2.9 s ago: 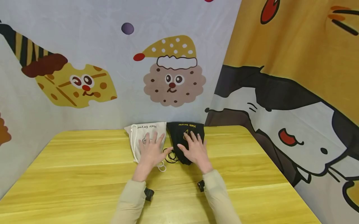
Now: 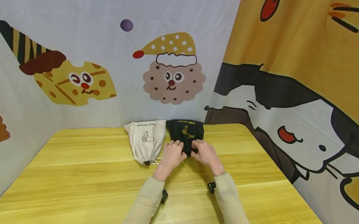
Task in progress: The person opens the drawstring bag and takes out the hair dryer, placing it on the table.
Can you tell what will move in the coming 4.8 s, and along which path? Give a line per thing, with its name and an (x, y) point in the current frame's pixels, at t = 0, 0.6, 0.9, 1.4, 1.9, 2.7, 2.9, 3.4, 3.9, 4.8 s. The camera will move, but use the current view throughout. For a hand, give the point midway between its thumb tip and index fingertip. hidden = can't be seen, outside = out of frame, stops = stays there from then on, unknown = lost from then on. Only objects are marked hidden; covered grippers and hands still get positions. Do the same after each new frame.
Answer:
left hand: (183, 152) (183, 150) (183, 148) (181, 145) (182, 144) (180, 144) (179, 144) (177, 144) (175, 145) (173, 144)
right hand: (194, 152) (195, 151) (195, 149) (197, 148) (198, 146) (199, 144) (199, 144) (201, 144) (203, 144) (207, 145)

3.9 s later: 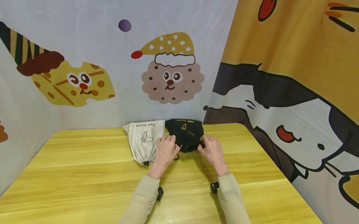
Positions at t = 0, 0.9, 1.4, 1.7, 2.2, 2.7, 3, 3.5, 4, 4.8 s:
left hand: (174, 145) (172, 144) (174, 144) (177, 148) (173, 148) (171, 151) (170, 151) (171, 153) (171, 150) (171, 154)
right hand: (202, 144) (206, 144) (203, 145) (202, 146) (205, 148) (208, 149) (210, 150) (209, 150) (188, 158) (180, 154)

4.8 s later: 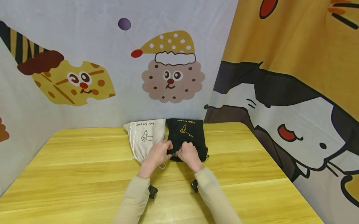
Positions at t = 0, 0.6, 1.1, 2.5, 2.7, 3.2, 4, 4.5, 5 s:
black drawstring bag: (186, 137) (187, 138) (187, 138) (193, 147) stops
pink hair dryer: (179, 152) (185, 151) (189, 152) (208, 158) (208, 158) (209, 159) (211, 161) stops
left hand: (172, 154) (174, 154) (176, 154) (181, 152) (175, 145) (170, 140) (168, 141) stops
right hand: (180, 154) (187, 155) (193, 157) (211, 161) (211, 160) (211, 161) (214, 164) stops

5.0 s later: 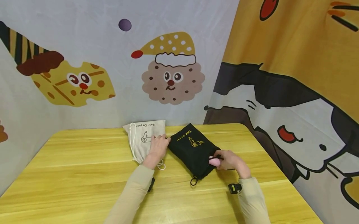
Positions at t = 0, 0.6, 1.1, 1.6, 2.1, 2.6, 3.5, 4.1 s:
left hand: (167, 143) (166, 145) (164, 150) (174, 154) (180, 153) stops

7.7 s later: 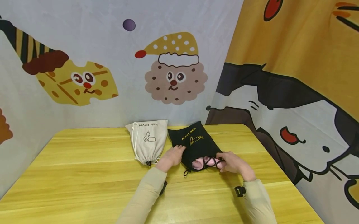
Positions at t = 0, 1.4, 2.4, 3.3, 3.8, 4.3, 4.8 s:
pink hair dryer: (205, 162) (209, 168) (225, 172) (230, 147) (238, 138) (237, 136) (233, 137)
left hand: (184, 152) (190, 151) (188, 151) (193, 162) stops
right hand: (220, 168) (228, 172) (253, 177) (251, 163) (254, 153) (245, 152) (238, 150)

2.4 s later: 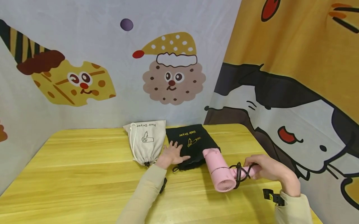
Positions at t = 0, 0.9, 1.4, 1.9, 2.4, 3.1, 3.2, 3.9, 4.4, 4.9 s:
black drawstring bag: (191, 145) (192, 146) (193, 146) (193, 146) (194, 146) (193, 146) (193, 146) (194, 146) (197, 146) (199, 146)
pink hair dryer: (224, 172) (228, 147) (236, 137) (235, 136) (231, 136) stops
white drawstring bag: (146, 141) (146, 141) (146, 141) (146, 141) (146, 141) (146, 141) (146, 141) (146, 141) (148, 141) (156, 141)
left hand: (186, 151) (192, 162) (193, 164) (193, 164) (193, 164) (188, 158) (185, 154) (147, 143) (150, 145) (159, 146)
right hand: (252, 176) (249, 162) (252, 153) (244, 152) (237, 150) (206, 148) (200, 151) (194, 160) (197, 160) (200, 160)

